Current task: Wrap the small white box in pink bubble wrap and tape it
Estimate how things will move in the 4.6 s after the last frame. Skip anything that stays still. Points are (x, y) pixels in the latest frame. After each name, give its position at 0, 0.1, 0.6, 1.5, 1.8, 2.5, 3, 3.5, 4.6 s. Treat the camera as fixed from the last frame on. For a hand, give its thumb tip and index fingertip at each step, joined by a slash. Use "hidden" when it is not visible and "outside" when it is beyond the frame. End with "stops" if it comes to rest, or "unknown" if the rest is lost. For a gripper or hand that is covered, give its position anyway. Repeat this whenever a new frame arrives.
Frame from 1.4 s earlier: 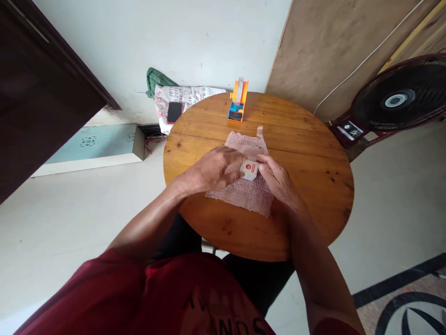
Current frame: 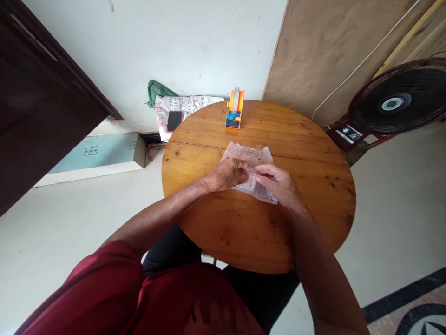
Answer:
left hand: (246, 178)/(247, 180) (246, 181)/(247, 183) (244, 181)/(245, 182) (244, 180)/(245, 177) (219, 177)/(215, 179) (233, 177)/(220, 172) (233, 182)/(232, 181) (240, 180)/(239, 180) (246, 189)/(248, 188)
right hand: (255, 177)/(253, 171) (255, 178)/(252, 174) (257, 177)/(254, 177) (251, 179)/(250, 182) (250, 180)/(250, 183) (250, 180)/(250, 183) (249, 180)/(250, 183) (249, 181)/(250, 183) (257, 173)/(253, 177)

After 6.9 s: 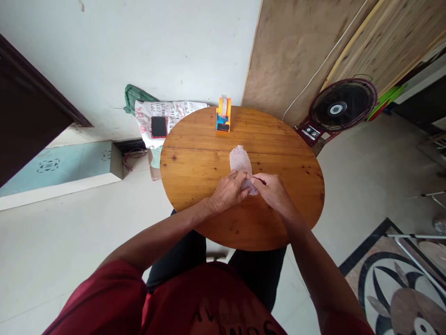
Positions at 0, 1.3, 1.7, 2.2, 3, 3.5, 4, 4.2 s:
pink bubble wrap sheet: (242, 169) (250, 174) (251, 175) (249, 180) (250, 177) (251, 175) stops
left hand: (247, 189)/(249, 181) (245, 188)/(241, 181) (247, 189)/(255, 177) (248, 189)/(255, 171) (250, 188)/(253, 183) stops
right hand: (253, 180)/(249, 187) (263, 174)/(252, 171) (263, 170)/(256, 172) (255, 171)/(247, 167) (259, 164)/(260, 158) (252, 161)/(259, 165) (253, 157)/(258, 160) (255, 159)/(259, 161)

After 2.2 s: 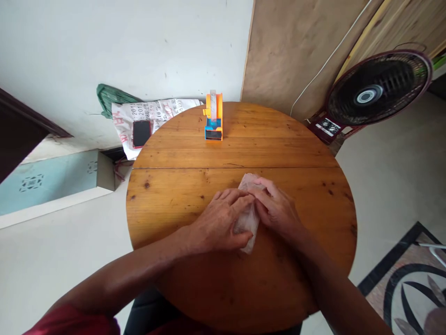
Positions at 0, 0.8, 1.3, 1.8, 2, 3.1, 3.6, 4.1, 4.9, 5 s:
pink bubble wrap sheet: (248, 214) (250, 208) (251, 206) (251, 202) (251, 206) (243, 211) (236, 227) (242, 230) (233, 240) (233, 238)
left hand: (246, 232)/(256, 203) (249, 232)/(255, 221) (249, 232)/(254, 219) (248, 229)/(250, 220) (245, 226)/(250, 218) (242, 220)/(232, 198) (239, 221)/(238, 204) (239, 221)/(238, 213) (228, 243)/(245, 229) (230, 240)/(243, 228)
right hand: (256, 199)/(246, 192) (263, 186)/(264, 176) (253, 185)/(263, 189) (253, 181)/(261, 184) (255, 190)/(261, 191) (250, 207)/(258, 204) (241, 243)/(240, 248) (245, 242)/(249, 247) (240, 256)/(231, 238) (241, 257)/(231, 240)

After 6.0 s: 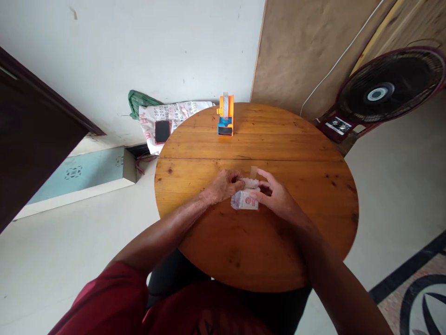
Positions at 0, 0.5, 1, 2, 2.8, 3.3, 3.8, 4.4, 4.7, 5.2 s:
small white box with red print: (249, 200) (248, 199) (247, 201) (246, 197) stops
left hand: (243, 185)/(242, 187) (245, 188)/(244, 186) (249, 195)/(252, 192) (247, 193)/(248, 193) (245, 188)/(248, 194) (246, 187)/(251, 189) (245, 187)/(250, 190) (247, 187)/(250, 189) (239, 178)/(246, 175) (242, 185)/(243, 182)
right hand: (251, 194)/(255, 169) (249, 194)/(258, 169) (249, 195)/(256, 168) (252, 185)/(248, 190) (247, 202)/(243, 194) (265, 192)/(263, 187) (249, 201)/(252, 178) (250, 200)/(251, 179) (252, 200)/(253, 182) (253, 194)/(250, 191)

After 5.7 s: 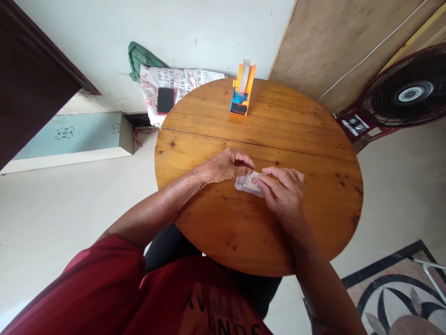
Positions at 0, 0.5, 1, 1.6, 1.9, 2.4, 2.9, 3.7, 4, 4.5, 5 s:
left hand: (253, 173)/(254, 172) (260, 182)/(259, 178) (258, 179)/(257, 179) (258, 177)/(260, 174) (258, 178)/(259, 175) (256, 177)/(258, 180) (256, 177)/(257, 179) (255, 177)/(257, 180) (257, 177)/(257, 179) (252, 173)/(256, 168) (255, 175)/(257, 169)
right hand: (260, 181)/(257, 179) (265, 176)/(258, 178) (260, 180)/(255, 182) (261, 179)/(256, 182) (261, 179)/(257, 180) (260, 179)/(256, 180) (259, 178)/(257, 180) (260, 181)/(256, 182) (260, 187)/(254, 183) (252, 195)/(264, 160) (255, 192)/(261, 164)

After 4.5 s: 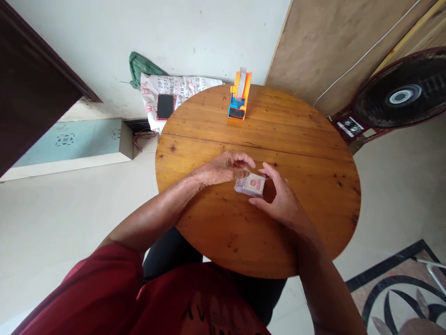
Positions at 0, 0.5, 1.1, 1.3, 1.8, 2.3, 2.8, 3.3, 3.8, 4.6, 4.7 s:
left hand: (251, 175)/(255, 170) (254, 177)/(256, 171) (255, 179)/(252, 172) (256, 177)/(253, 167) (249, 172)/(252, 167) (252, 178)/(256, 172) (254, 179)/(257, 175) (257, 181)/(259, 171) (249, 169)/(250, 167) (257, 188)/(257, 171) (258, 190)/(258, 172)
right hand: (252, 197)/(263, 162) (254, 194)/(260, 167) (254, 191)/(260, 168) (254, 190)/(261, 168) (260, 186)/(260, 178) (262, 181)/(259, 183) (267, 187)/(265, 179) (254, 193)/(256, 172) (260, 187)/(259, 182) (267, 182)/(263, 185) (269, 181)/(266, 183)

